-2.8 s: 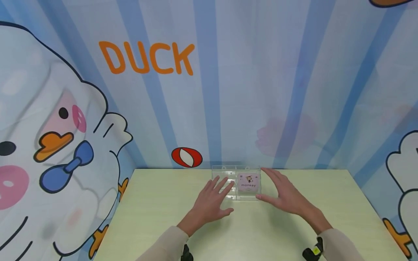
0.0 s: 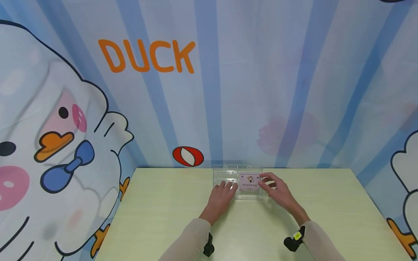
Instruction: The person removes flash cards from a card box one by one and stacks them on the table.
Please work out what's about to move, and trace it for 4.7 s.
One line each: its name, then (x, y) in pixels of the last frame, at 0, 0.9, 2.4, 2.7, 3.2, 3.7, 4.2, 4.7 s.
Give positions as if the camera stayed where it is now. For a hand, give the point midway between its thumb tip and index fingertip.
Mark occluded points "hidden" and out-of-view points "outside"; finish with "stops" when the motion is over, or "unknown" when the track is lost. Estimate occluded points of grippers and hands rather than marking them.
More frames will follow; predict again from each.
light pink monkey flash card: (250, 182) (250, 183) (255, 187) (257, 197) (260, 210) (261, 219) stops
right hand: (255, 175) (253, 178) (255, 181) (256, 188) (259, 199) (260, 209) stops

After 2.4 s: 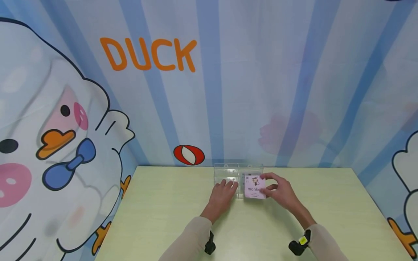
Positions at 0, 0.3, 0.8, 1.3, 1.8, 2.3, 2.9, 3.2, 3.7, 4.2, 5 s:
light pink monkey flash card: (255, 186) (257, 196) (260, 209) (261, 218) stops
right hand: (256, 180) (257, 187) (260, 198) (260, 208) (260, 210) (259, 211) (259, 211) (259, 207) (255, 191) (254, 179) (254, 175)

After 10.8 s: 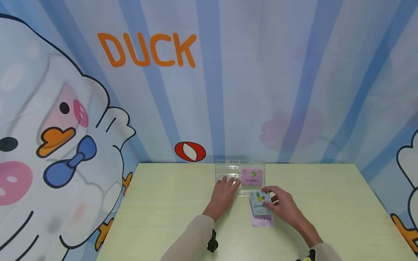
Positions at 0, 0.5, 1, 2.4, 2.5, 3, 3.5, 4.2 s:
blue pineapple flash card: (261, 203) (263, 211) (263, 213) stops
right hand: (259, 191) (261, 198) (260, 201) (260, 203) (260, 203) (259, 204) (259, 205) (259, 194)

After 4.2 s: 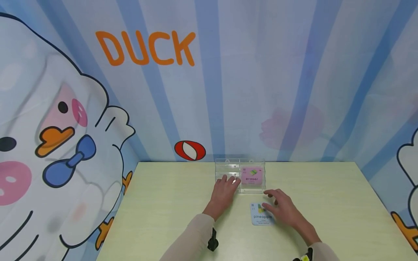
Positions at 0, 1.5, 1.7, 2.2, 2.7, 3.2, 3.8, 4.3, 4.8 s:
pink eraser flash card: (251, 175) (251, 175) (251, 175) (251, 176) (251, 174) (252, 173) (258, 178) (262, 185) (263, 199)
right hand: (259, 193) (256, 172) (256, 172) (253, 173) (250, 171) (252, 167) (256, 171) (260, 179) (260, 189)

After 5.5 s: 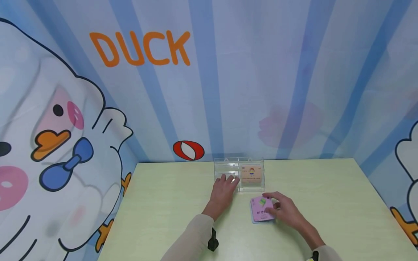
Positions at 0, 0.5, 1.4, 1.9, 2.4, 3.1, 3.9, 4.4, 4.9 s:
right hand: (260, 197) (260, 199) (259, 201) (259, 201) (259, 201) (258, 199) (256, 177) (257, 169) (257, 169)

